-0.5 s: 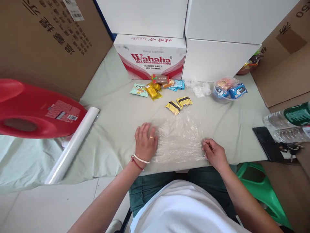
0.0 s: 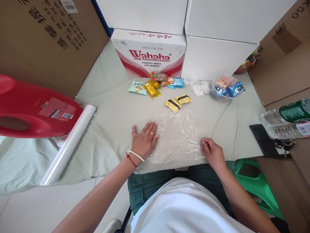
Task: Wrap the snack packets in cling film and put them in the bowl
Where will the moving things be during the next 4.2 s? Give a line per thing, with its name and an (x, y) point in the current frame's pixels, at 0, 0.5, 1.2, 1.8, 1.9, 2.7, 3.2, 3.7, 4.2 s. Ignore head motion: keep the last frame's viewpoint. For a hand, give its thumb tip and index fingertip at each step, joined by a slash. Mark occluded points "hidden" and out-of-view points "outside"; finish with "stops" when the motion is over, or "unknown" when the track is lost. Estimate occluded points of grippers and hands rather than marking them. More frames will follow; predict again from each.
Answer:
clear cling film sheet: (176, 139) (165, 139) (165, 139) (165, 139) (165, 139) (165, 139) (165, 139) (165, 139) (165, 141)
pair of yellow and black snack packets: (178, 103) (178, 103) (174, 107) (178, 102) (169, 102) (192, 100) (159, 136) (164, 134) (164, 134)
left hand: (158, 135)/(160, 125) (164, 148)/(170, 142) (155, 143)/(157, 130) (154, 151)/(157, 137) (154, 151)/(157, 137) (155, 150)/(153, 136) (155, 150)/(149, 134) (145, 172)/(149, 157) (142, 143)/(141, 144)
right hand: (202, 142)/(201, 143) (215, 134)/(216, 131) (167, 103)/(172, 100) (168, 108)/(170, 103) (170, 102)/(171, 97) (189, 106)/(189, 95) (164, 139)/(158, 130) (188, 164)/(185, 155) (188, 135)/(186, 137)

